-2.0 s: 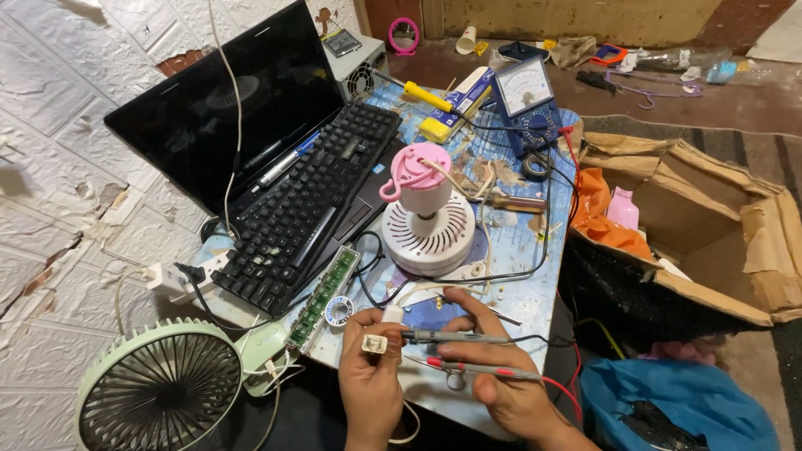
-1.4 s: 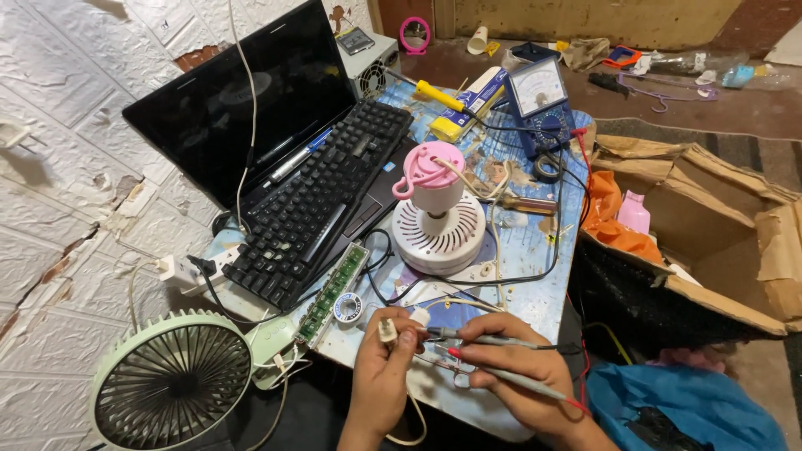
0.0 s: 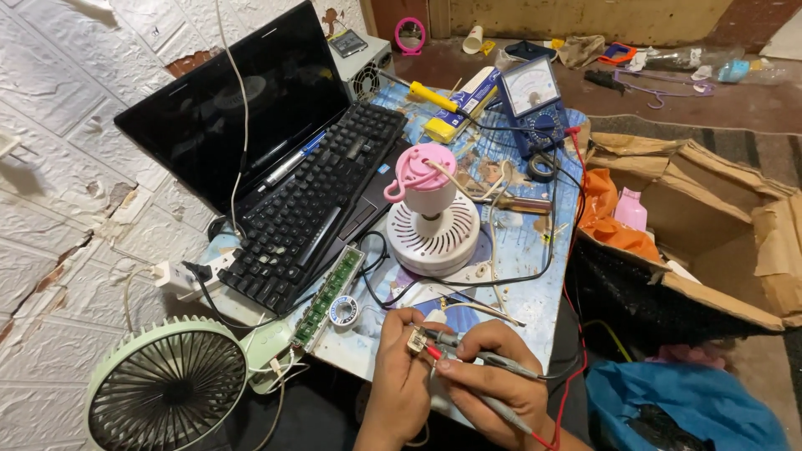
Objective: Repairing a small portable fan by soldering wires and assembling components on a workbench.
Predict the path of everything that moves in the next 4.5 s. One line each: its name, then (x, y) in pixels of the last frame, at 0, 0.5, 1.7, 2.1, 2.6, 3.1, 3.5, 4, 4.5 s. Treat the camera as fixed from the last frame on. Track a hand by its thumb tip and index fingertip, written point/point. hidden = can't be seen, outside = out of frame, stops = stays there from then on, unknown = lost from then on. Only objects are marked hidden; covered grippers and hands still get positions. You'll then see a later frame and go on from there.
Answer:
white power cord with plug and inline switch: (421, 336) (429, 334) (418, 343) (419, 341) (420, 341) (408, 327) (421, 349) (443, 345) (452, 338)
pair of red and black multimeter probes: (489, 380) (499, 387) (490, 405) (492, 405) (493, 405) (580, 366) (531, 359) (487, 322) (473, 328)
left hand: (430, 343)/(449, 337) (435, 341)/(455, 329) (428, 356)/(450, 322) (428, 360)/(449, 318) (428, 359)/(448, 320) (417, 331)/(412, 298) (444, 347)/(434, 319) (447, 351)/(449, 307) (447, 358)/(452, 308)
right hand: (448, 378)/(440, 361) (453, 384)/(445, 368) (440, 399)/(435, 383) (441, 399)/(436, 382) (442, 397)/(438, 380) (579, 359)/(524, 365) (486, 354)/(474, 336) (462, 333)/(471, 346) (458, 330)/(474, 351)

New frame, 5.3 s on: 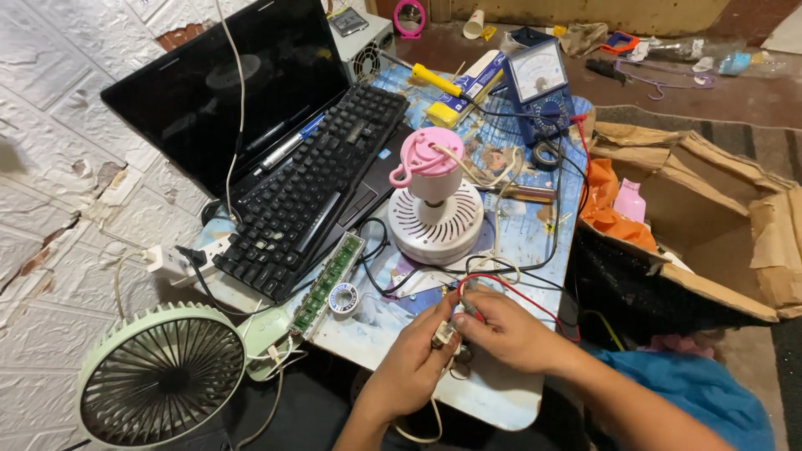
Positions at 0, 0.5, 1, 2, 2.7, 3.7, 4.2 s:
white power cord with plug and inline switch: (446, 330) (417, 301) (412, 296) (424, 292) (414, 289) stops
pair of red and black multimeter probes: (471, 308) (478, 313) (480, 332) (483, 372) stops
left hand: (460, 336)/(460, 292) (408, 302)/(416, 272) (403, 296)/(407, 266) (423, 302)/(431, 280) (419, 299)/(426, 278) (416, 294)/(418, 275) (416, 290)/(400, 270)
right hand: (455, 316)/(468, 329) (465, 328)/(457, 297) (450, 325)/(477, 304) (467, 306)/(466, 282) (455, 304)/(450, 299) (438, 305)/(434, 309) (443, 299)/(438, 301)

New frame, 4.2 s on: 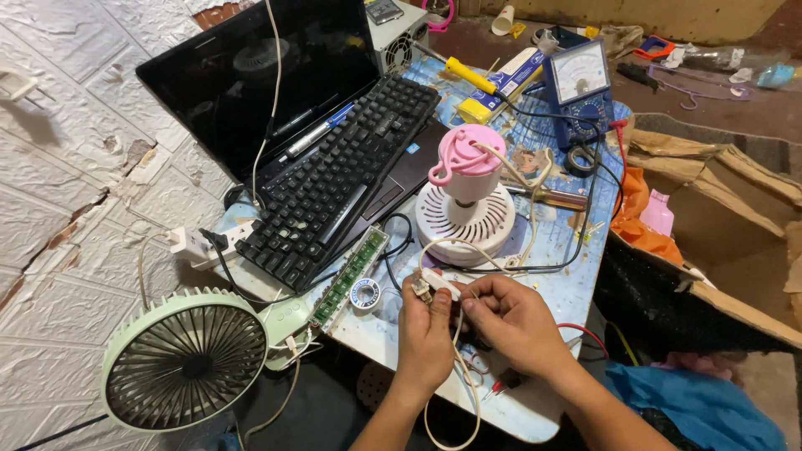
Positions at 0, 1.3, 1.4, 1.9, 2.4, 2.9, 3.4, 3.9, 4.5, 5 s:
white power cord with plug and inline switch: (436, 286) (432, 283) (432, 282) (431, 281) (431, 282) (433, 275) (445, 281) (444, 282) (447, 287) (454, 289)
left hand: (442, 289)/(425, 268) (435, 287)/(433, 278) (434, 287)/(426, 268) (434, 286)/(444, 281) (436, 289)/(438, 279) (438, 287)/(441, 283) (453, 289)/(452, 274) (454, 288)/(453, 275) (456, 297)/(445, 274) (461, 298)/(458, 269)
right hand: (468, 301)/(463, 302) (469, 309)/(468, 310) (467, 311)/(469, 311) (464, 310)/(465, 311) (466, 308)/(466, 310) (482, 299)/(486, 301) (465, 294)/(467, 292) (466, 297)/(465, 293) (468, 297)/(470, 297) (476, 307)/(474, 298)

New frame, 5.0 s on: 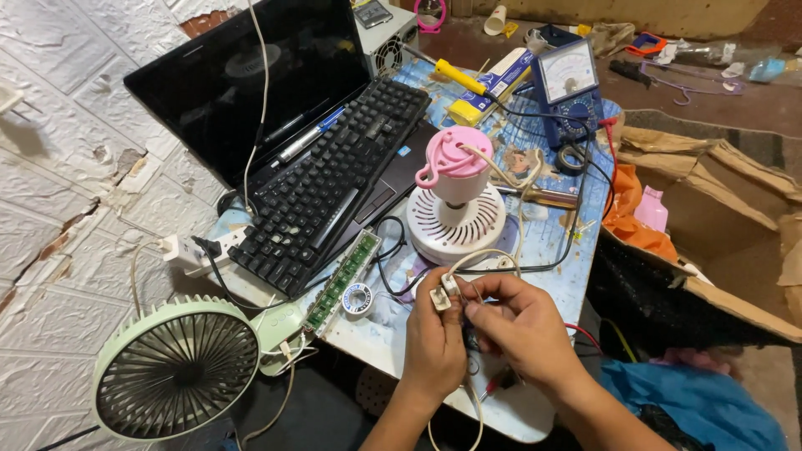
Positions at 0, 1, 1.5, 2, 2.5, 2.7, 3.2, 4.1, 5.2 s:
white power cord with plug and inline switch: (445, 291) (447, 299) (444, 305) (447, 303) (444, 297) (454, 291) (459, 289) stops
thin pink metal blade tool: (477, 299) (501, 360) (486, 372) (486, 369) (501, 372) hidden hidden (513, 280) hidden
left hand: (452, 299)/(449, 270) (440, 321)/(448, 277) (454, 311)/(439, 278) (451, 317)/(442, 283) (434, 321)/(444, 278) (446, 314)/(457, 276) (455, 308)/(460, 262) (459, 297)/(470, 270) (453, 309)/(462, 275)
right hand: (468, 308)/(466, 299) (463, 303)/(462, 307) (457, 308)/(456, 311) (460, 303)/(464, 305) (468, 299)/(466, 292) (465, 293)/(461, 272) (473, 290)/(467, 276) (473, 292)/(476, 281) (464, 314)/(461, 282)

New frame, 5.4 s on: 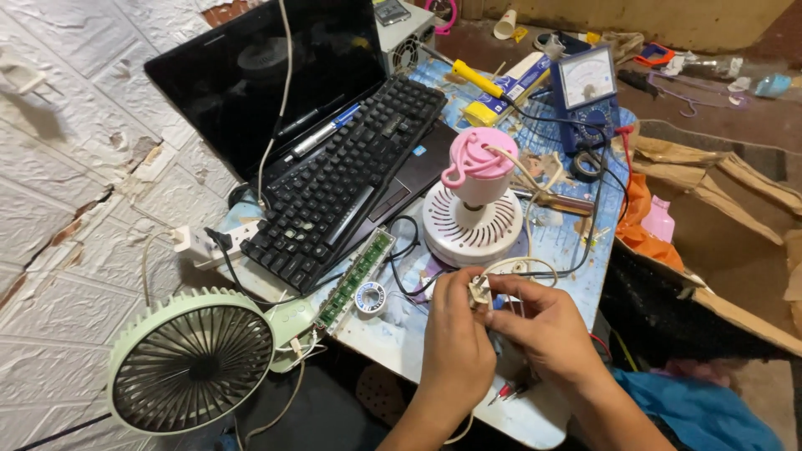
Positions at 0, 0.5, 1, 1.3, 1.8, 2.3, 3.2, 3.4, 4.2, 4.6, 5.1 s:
left hand: (471, 316)/(481, 275) (481, 296)/(485, 269) (482, 292)/(486, 275) (470, 285)/(480, 278) (465, 282)/(475, 264) (465, 281)/(473, 264) (463, 284)/(456, 256) (466, 282)/(461, 256) (471, 277)/(479, 257) (470, 278)/(484, 263) (475, 281)/(487, 265)
right hand: (484, 313)/(482, 283) (492, 312)/(490, 283) (491, 307)/(490, 284) (498, 300)/(483, 281) (503, 320)/(501, 313) (501, 317)/(497, 311) (501, 311)/(496, 304) (504, 307)/(498, 299) (510, 308)/(500, 298) (507, 312)/(500, 304) (506, 309)/(500, 307)

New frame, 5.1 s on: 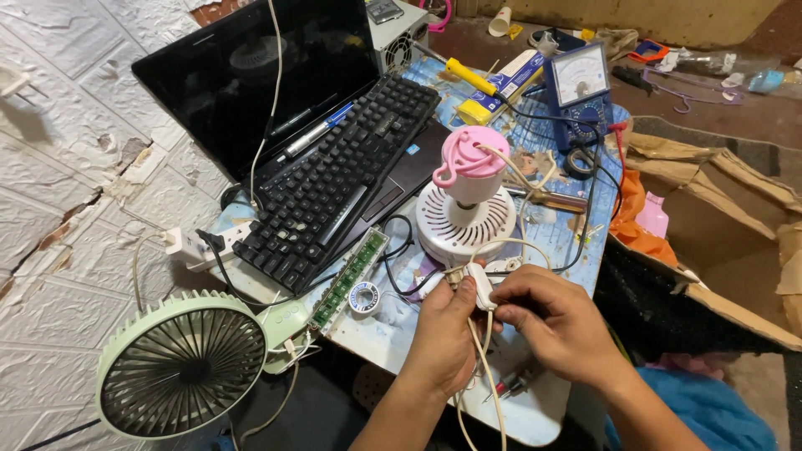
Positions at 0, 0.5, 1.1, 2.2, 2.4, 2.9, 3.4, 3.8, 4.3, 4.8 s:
white power cord with plug and inline switch: (479, 284) (482, 286) (476, 290) (479, 297) (467, 288) (455, 281) (455, 290) stops
pair of red and black multimeter probes: (519, 377) (519, 377) (519, 377) (519, 377) (519, 377) (519, 377) (545, 345) (569, 346) (581, 347) (594, 341)
thin pink metal blade tool: hidden (510, 306) hidden hidden hidden hidden (532, 306) stops
white plastic switch cover: hidden (491, 286) (507, 288) (504, 311) (501, 313) (495, 308) (503, 305) stops
left hand: (468, 278)/(480, 262) (472, 277)/(481, 257) (465, 282)/(471, 259) (469, 295)/(460, 268) (467, 294)/(437, 252) (452, 302)/(442, 270) (512, 370)/(514, 347) (541, 383)/(543, 358) (514, 356)/(527, 338) (490, 336)/(476, 311)
right hand: (498, 306)/(492, 304) (504, 314)/(502, 294) (522, 305)/(516, 288) (512, 307)/(505, 284) (530, 328)/(501, 306) (527, 329)/(504, 319) (557, 379)/(548, 374) (587, 381)/(578, 348) (568, 388)/(581, 343) (543, 347)/(539, 334)

